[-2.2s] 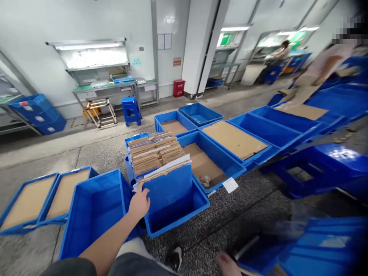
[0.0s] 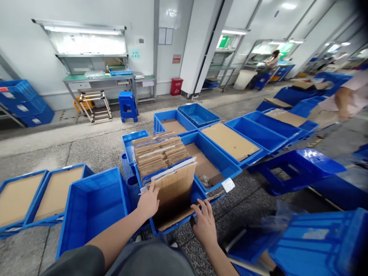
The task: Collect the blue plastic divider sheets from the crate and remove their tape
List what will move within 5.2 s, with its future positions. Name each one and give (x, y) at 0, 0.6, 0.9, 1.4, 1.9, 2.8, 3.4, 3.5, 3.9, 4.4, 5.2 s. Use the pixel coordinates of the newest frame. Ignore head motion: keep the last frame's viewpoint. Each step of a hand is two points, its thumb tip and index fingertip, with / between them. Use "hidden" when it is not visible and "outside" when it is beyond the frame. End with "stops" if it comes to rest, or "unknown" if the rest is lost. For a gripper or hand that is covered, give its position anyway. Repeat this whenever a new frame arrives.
blue divider with cardboard backing: (179, 218) (183, 218) (182, 219) (189, 219) (187, 220) (188, 220) (188, 219) (188, 219) hidden hidden hidden
brown cardboard sheets: (173, 190) (178, 196) (183, 199) (192, 210) (190, 212) (190, 213) (190, 212) (190, 213) hidden hidden (193, 209)
translucent white sheet: (168, 170) (179, 175) (185, 188) (185, 188) (184, 195) (190, 201) (188, 201) (189, 201) (201, 197) (211, 209) (204, 203)
printed cardboard sheet: hidden hidden hidden hidden hidden hidden hidden hidden hidden (177, 188) (184, 191)
left hand: (158, 200)/(160, 189) (160, 200)/(163, 190) (164, 210)/(167, 199) (177, 233)/(177, 228) (158, 201)/(159, 192) (161, 192)/(162, 193) (161, 198)/(162, 197) (162, 199)/(162, 197) (166, 203)/(167, 200) (171, 215)/(173, 214) (167, 220)/(172, 221)
right hand: (201, 222)/(192, 207) (198, 217)/(191, 206) (197, 217)/(191, 207) (198, 221)/(191, 215) (202, 223)/(193, 213) (202, 222)/(193, 214) (201, 222)/(193, 214) (201, 222)/(193, 214) (197, 216)/(190, 210) unknown

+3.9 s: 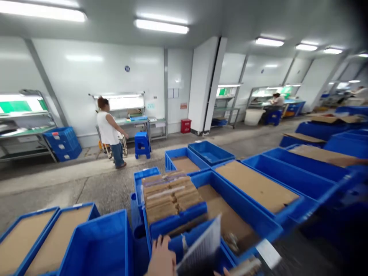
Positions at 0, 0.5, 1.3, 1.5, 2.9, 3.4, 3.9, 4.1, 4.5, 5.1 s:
translucent white sheet: (202, 249) (212, 265) (210, 261) (207, 263) (211, 267) (213, 266) (209, 268) (206, 268) (208, 272) (218, 271)
plain blue divider sheet: hidden hidden hidden hidden hidden hidden hidden hidden (188, 271) (190, 261)
printed cardboard sheet: hidden (187, 241) (195, 247) (194, 250) (195, 249) (195, 247) (193, 243) (196, 243) (203, 246) (195, 215)
left hand: (174, 264)/(175, 260) outside outside outside outside outside (176, 273)/outside (176, 275)/outside (179, 263)/(185, 270) (169, 243)/(174, 247)

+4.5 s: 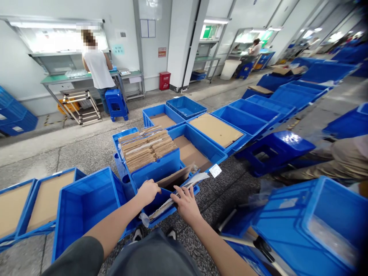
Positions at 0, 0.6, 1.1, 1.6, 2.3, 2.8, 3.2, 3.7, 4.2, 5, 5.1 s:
brown cardboard sheets: (173, 202) (180, 206) hidden hidden (196, 202) (201, 195) hidden hidden hidden hidden hidden
translucent white sheet: (175, 194) (186, 194) (185, 196) (201, 194) (193, 190) (195, 187) (201, 190) (196, 201) (194, 218) (192, 211) (195, 214)
blue divider sheet with tape strips: hidden (165, 210) (172, 203) (171, 213) (169, 213) (171, 212) (179, 203) (186, 199) (182, 209) (182, 201) (185, 202)
plain blue divider sheet: (164, 195) (166, 189) (162, 194) (172, 189) (166, 185) (165, 183) (170, 189) (173, 184) (165, 178) (163, 176) (162, 174)
printed cardboard sheet: (174, 178) (169, 158) stops
left hand: (157, 192)/(162, 195) (150, 182)/(153, 184) (173, 188)/(178, 182) (172, 179)/(170, 177) (162, 168)/(160, 166) (162, 167)/(161, 166) (184, 176)/(187, 170) (193, 174)/(191, 174) (177, 162)/(174, 160) (170, 201)/(170, 196) (169, 200)/(169, 194)
right hand: (176, 202)/(171, 196) (183, 210)/(176, 204) (183, 197)/(179, 194) (186, 207)/(184, 208) (186, 208)/(183, 208) (188, 208)/(183, 208) (192, 197)/(189, 196) (204, 199)/(200, 196) (207, 203)/(200, 200) (202, 202)/(192, 201) (206, 203)/(194, 201)

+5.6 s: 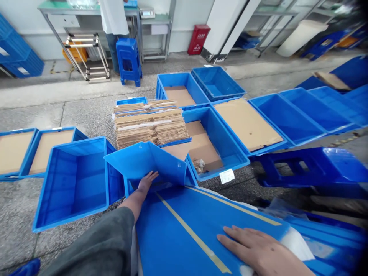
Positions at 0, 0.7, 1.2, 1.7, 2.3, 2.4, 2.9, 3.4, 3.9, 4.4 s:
translucent white sheet: hidden hidden (175, 215) (170, 217) (164, 212) (162, 213) (165, 214) (163, 211) (166, 206) (163, 206)
blue divider sheet with tape strips: (195, 230) (196, 235) (165, 208) (162, 210) (158, 205) (156, 208) (157, 209) (156, 206) (159, 201) (155, 201)
plain blue divider sheet: (148, 163) (152, 158) (157, 175) (156, 176) (156, 203) (154, 202) (154, 205) (153, 201) (156, 197) (155, 196)
printed cardboard sheet: (168, 157) (168, 157) (168, 157) (168, 157) (168, 157) (154, 172) (155, 173) (154, 173) (163, 180) (162, 182)
bunch of blue divider sheets: (153, 150) (153, 150) (153, 150) (153, 150) (153, 150) (153, 150) (153, 150) (153, 150) (153, 150) (152, 165)
left hand: (156, 188)/(160, 181) (176, 178)/(176, 171) (140, 177)/(144, 161) (137, 183)/(144, 167) (143, 207)/(148, 200) (139, 189)/(145, 177) (133, 181)/(137, 172) (132, 184)/(137, 174) (130, 205)/(141, 198) (130, 179)/(135, 168)
right hand: (260, 259)/(219, 239) (228, 273)/(201, 247) (187, 212)/(178, 207) (189, 214)/(178, 205) (189, 212)/(176, 199) (186, 211)/(177, 202) (185, 211)/(176, 204) (185, 207)/(175, 201) (186, 206)/(176, 198) (185, 205)/(175, 197)

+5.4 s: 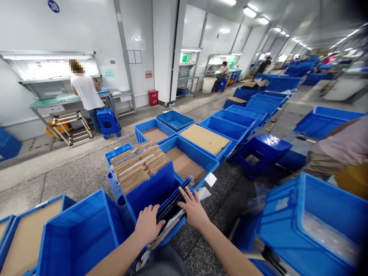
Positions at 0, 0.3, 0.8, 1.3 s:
translucent white sheet: (174, 222) (179, 232) (179, 229) (178, 228)
bunch of blue divider sheets: (173, 201) (177, 195) (172, 195) (169, 200)
left hand: (163, 219)/(160, 205) (159, 217)/(164, 203) (168, 231)/(168, 218) (168, 233)/(167, 218)
right hand: (187, 212)/(179, 206) (195, 226)/(186, 213) (197, 221)/(189, 207) (186, 212)/(185, 206)

